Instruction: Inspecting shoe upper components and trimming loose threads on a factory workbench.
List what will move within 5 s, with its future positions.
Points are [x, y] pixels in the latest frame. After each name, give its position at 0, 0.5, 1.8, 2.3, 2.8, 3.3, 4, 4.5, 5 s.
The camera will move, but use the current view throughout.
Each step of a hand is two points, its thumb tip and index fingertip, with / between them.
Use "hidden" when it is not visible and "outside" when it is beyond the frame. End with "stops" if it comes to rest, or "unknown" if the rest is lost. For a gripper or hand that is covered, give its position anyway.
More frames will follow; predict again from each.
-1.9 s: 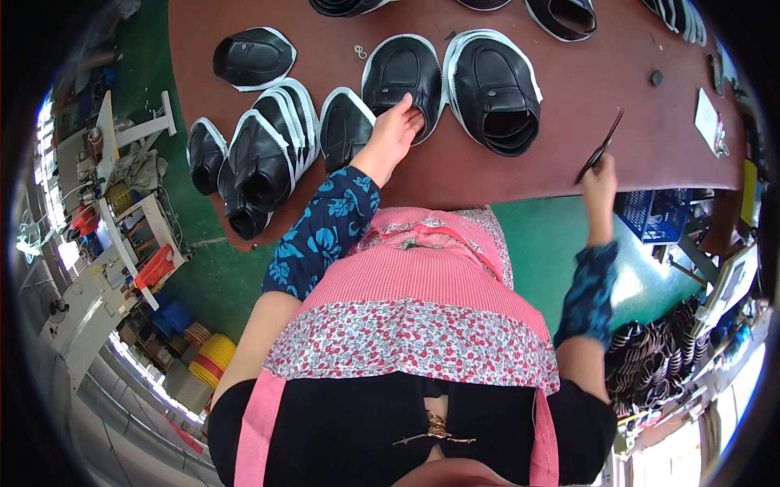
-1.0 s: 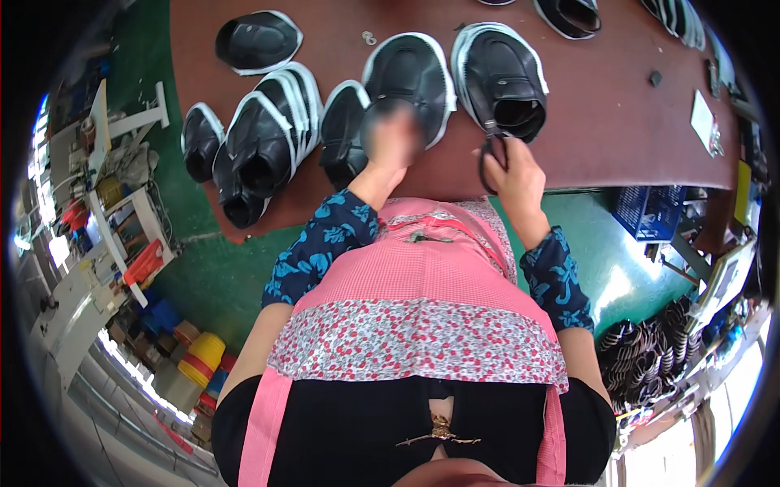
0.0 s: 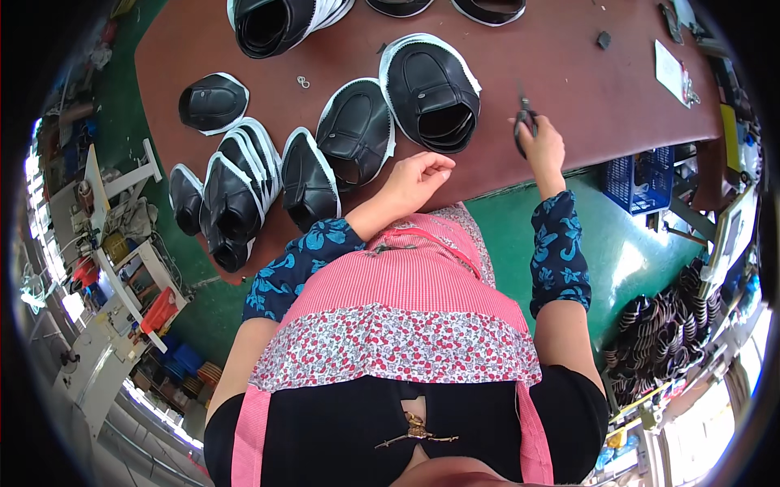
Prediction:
stack of black shoe uppers: [430, 93] [421, 94] [425, 91] [427, 86] [442, 89] [411, 108] [397, 131] [427, 122] [422, 126]
black shoe upper: hidden hidden [356, 120] [362, 118] [382, 120] [332, 196] [327, 192] [351, 149] [401, 132]
left hand: [446, 175]/[450, 166] [435, 159]/[427, 141] [385, 164]/[390, 150] [391, 162]/[390, 148] [396, 185]/[401, 166] [336, 182]/[352, 173] [328, 176]/[347, 169] [387, 207]/[383, 200] [344, 214]/[331, 213]
right hand: [519, 122]/[535, 122] [468, 106]/[462, 109] [469, 114]/[460, 116] [483, 87]/[477, 93] [455, 101]/[446, 95] [452, 122]/[435, 109] [415, 144]/[406, 136] [416, 152]/[410, 140] [450, 142]/[437, 131]

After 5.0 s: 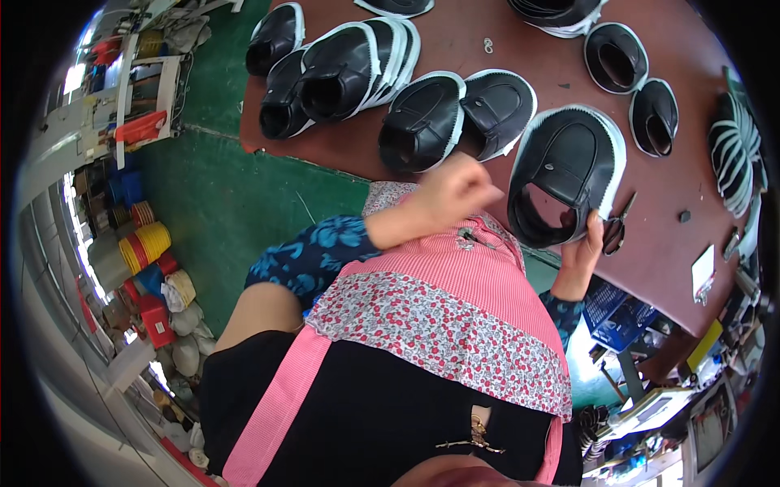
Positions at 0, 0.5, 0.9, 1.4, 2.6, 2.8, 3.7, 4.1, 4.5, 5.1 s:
black-handled scissors: [619, 223] [619, 223] [619, 223] [619, 223] [619, 223] [619, 223] [619, 223] [619, 223] [629, 232] [641, 237]
black shoe upper: [495, 112] [495, 112] [521, 136] hidden hidden hidden hidden hidden hidden hidden
stack of black shoe uppers: [565, 174] [567, 164] [562, 148] [512, 125] [509, 151] [509, 151] [500, 143] [500, 140] [464, 121] [464, 121]
black shoe upper: [422, 121] [445, 116] [490, 112] [510, 121] hidden hidden hidden hidden hidden hidden
black shoe upper: [395, 5] [395, 5] [395, 5] [395, 5] outside [499, 70] [496, 139] [507, 136] hidden hidden
left hand: [495, 197]/[480, 185] [432, 176]/[426, 162] [483, 155]/[478, 145] [524, 215]/[524, 198] outside [458, 117]/[439, 67] [463, 196]/[462, 177] [428, 178]/[425, 154] [369, 114]/[361, 106] [353, 121]/[349, 105]
right hand: [593, 214]/[587, 195] [595, 193]/[590, 181] [594, 176]/[585, 167] [557, 157]/[544, 142] [558, 211]/[559, 213] [545, 121]/[541, 99] [529, 142]/[529, 136] [547, 132]/[547, 133] [613, 234]/[627, 237] [618, 241]/[616, 248]

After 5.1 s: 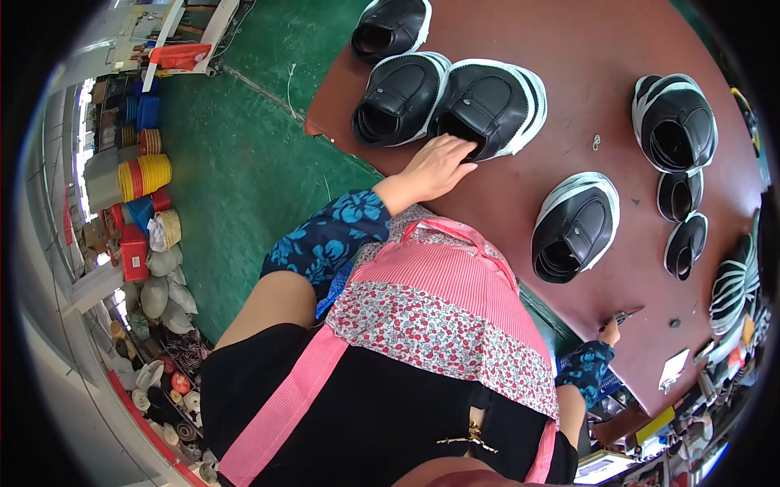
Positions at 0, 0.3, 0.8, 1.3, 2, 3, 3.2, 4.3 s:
black-handled scissors: [623, 315] [614, 330] [448, 172] [384, 159] [382, 188] [386, 212] [398, 211] [589, 313]
small stack of black shoe uppers: [399, 100] [400, 90] [415, 73] [415, 73] [415, 73] [415, 73] [415, 73] [405, 92]
black shoe upper: hidden [398, 87] [379, 132] [363, 166] [357, 186] [342, 210] [344, 210] hidden
left hand: [475, 166]/[475, 146] [385, 125]/[388, 116] [371, 89]/[384, 81] [355, 104]/[369, 106] [352, 130]/[370, 128] [343, 159]/[359, 154] [344, 159]/[359, 155] [387, 144]/[381, 121]
right hand: [604, 313]/[601, 318] [603, 310]/[607, 315] [456, 196]/[486, 173] [437, 205]/[463, 169] [450, 224]/[473, 190] [458, 243]/[476, 206] [462, 243]/[480, 206] [581, 309]/[577, 312]

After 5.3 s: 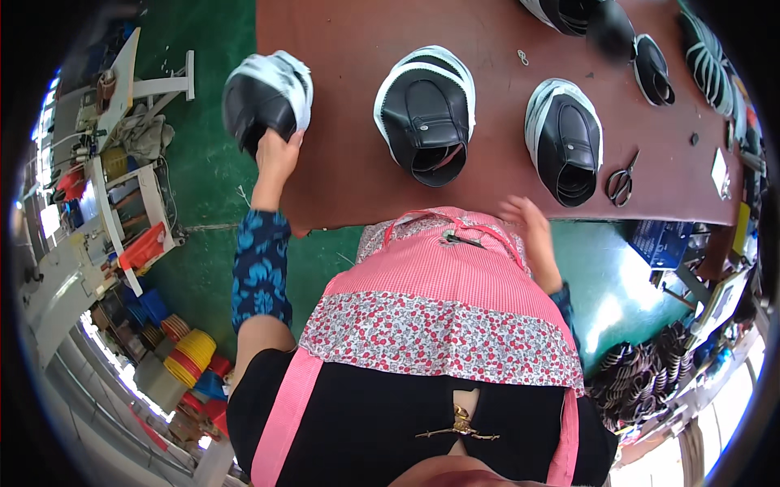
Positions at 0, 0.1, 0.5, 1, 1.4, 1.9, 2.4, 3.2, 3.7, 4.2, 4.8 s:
stack of black shoe uppers: [564, 141] [564, 141] [564, 141] [564, 141] [564, 141] [564, 141] [590, 127] [569, 111] [526, 110] hidden hidden
stack of black shoe uppers: [425, 114] [425, 114] [454, 96] [427, 112] [426, 142] [472, 136] [506, 130] [441, 118] [460, 133] [481, 146] [591, 160]
small stack of black shoe uppers: [268, 102] [270, 106] [385, 131] [373, 127] hidden hidden hidden hidden hidden hidden hidden
left hand: [299, 131]/[282, 126] [312, 137]/[298, 131] [412, 204]/[393, 196] [384, 157]/[388, 132] [337, 155]/[358, 155] [500, 137]/[508, 122] [598, 184]/[595, 160] [520, 92]/[518, 78] [434, 77]/[426, 73] [394, 120]/[409, 126] [563, 120]/[544, 100]
right hand: [528, 202]/[512, 197] [500, 164]/[477, 166] [459, 145]/[445, 154] [465, 127]/[450, 116] [406, 150]/[408, 152] [491, 181]/[490, 163] [609, 165]/[597, 158] [535, 116]/[550, 97] [494, 140]/[504, 105] [526, 166]/[516, 132] [656, 178]/[646, 154]

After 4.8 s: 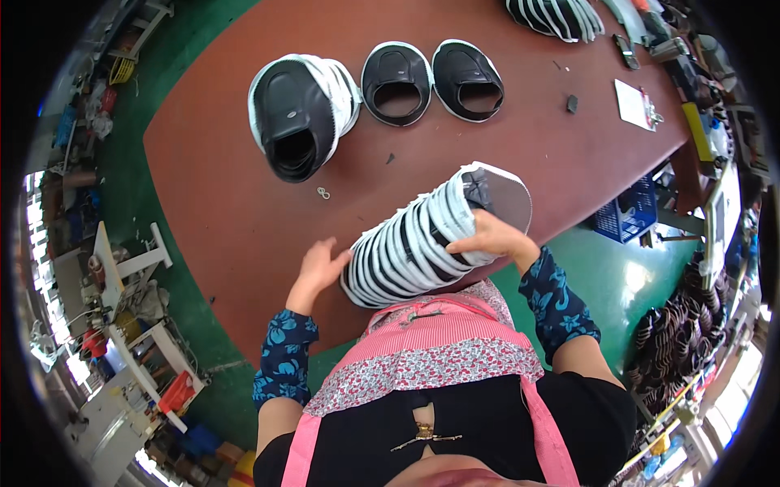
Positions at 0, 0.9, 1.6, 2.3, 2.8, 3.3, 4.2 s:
stack of black shoe uppers: [301, 113] [301, 113] [301, 100] [302, 123] [371, 165] [378, 170] [382, 165]
black shoe upper: [396, 83] [437, 70] [333, 142] [254, 163] hidden hidden hidden
black shoe upper: [468, 80] [468, 80] [296, 127] [277, 140] hidden hidden hidden
left hand: [348, 251]/[333, 238] [471, 100]/[460, 103] [364, 193]/[364, 183] [253, 155]/[260, 145] [278, 215]/[298, 212] [303, 212]/[320, 218] [312, 256]/[310, 226]
right hand: [452, 253]/[441, 225] [518, 101]/[506, 109] [392, 64]/[374, 79] [327, 85]/[315, 83] [354, 164]/[349, 125] [364, 176]/[364, 149] [480, 190]/[473, 195]

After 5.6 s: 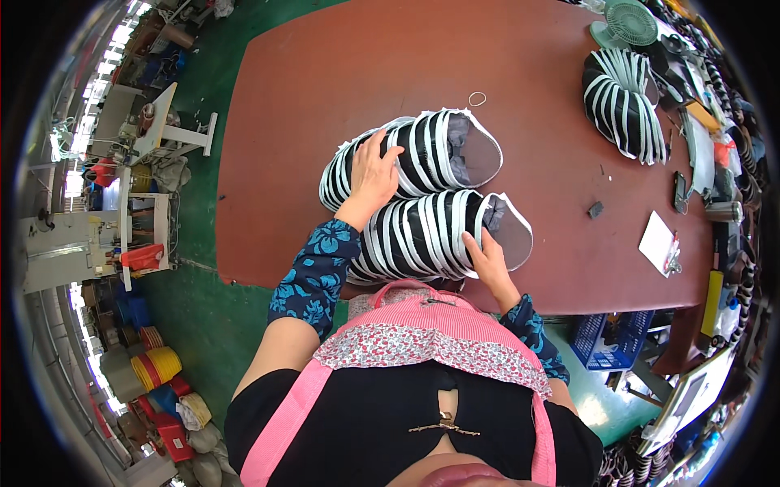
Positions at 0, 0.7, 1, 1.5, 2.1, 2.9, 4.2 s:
stack of black shoe uppers: [412, 156] [413, 150] [415, 140] [405, 150] stops
white fabric strip: hidden hidden hidden [548, 316] [462, 306] [468, 347] [603, 273]
left hand: [394, 161]/[400, 149] [430, 151]/[451, 137] [434, 156]/[459, 138] [307, 214]/[283, 202] [316, 256]/[313, 239] [341, 261]/[358, 245] [449, 240]/[480, 214]
right hand: [467, 233]/[469, 229] [550, 254]/[555, 246] [617, 308]/[621, 303] [498, 320]/[495, 322] [471, 300]/[456, 297] [473, 342]/[455, 337] [616, 261]/[603, 265]

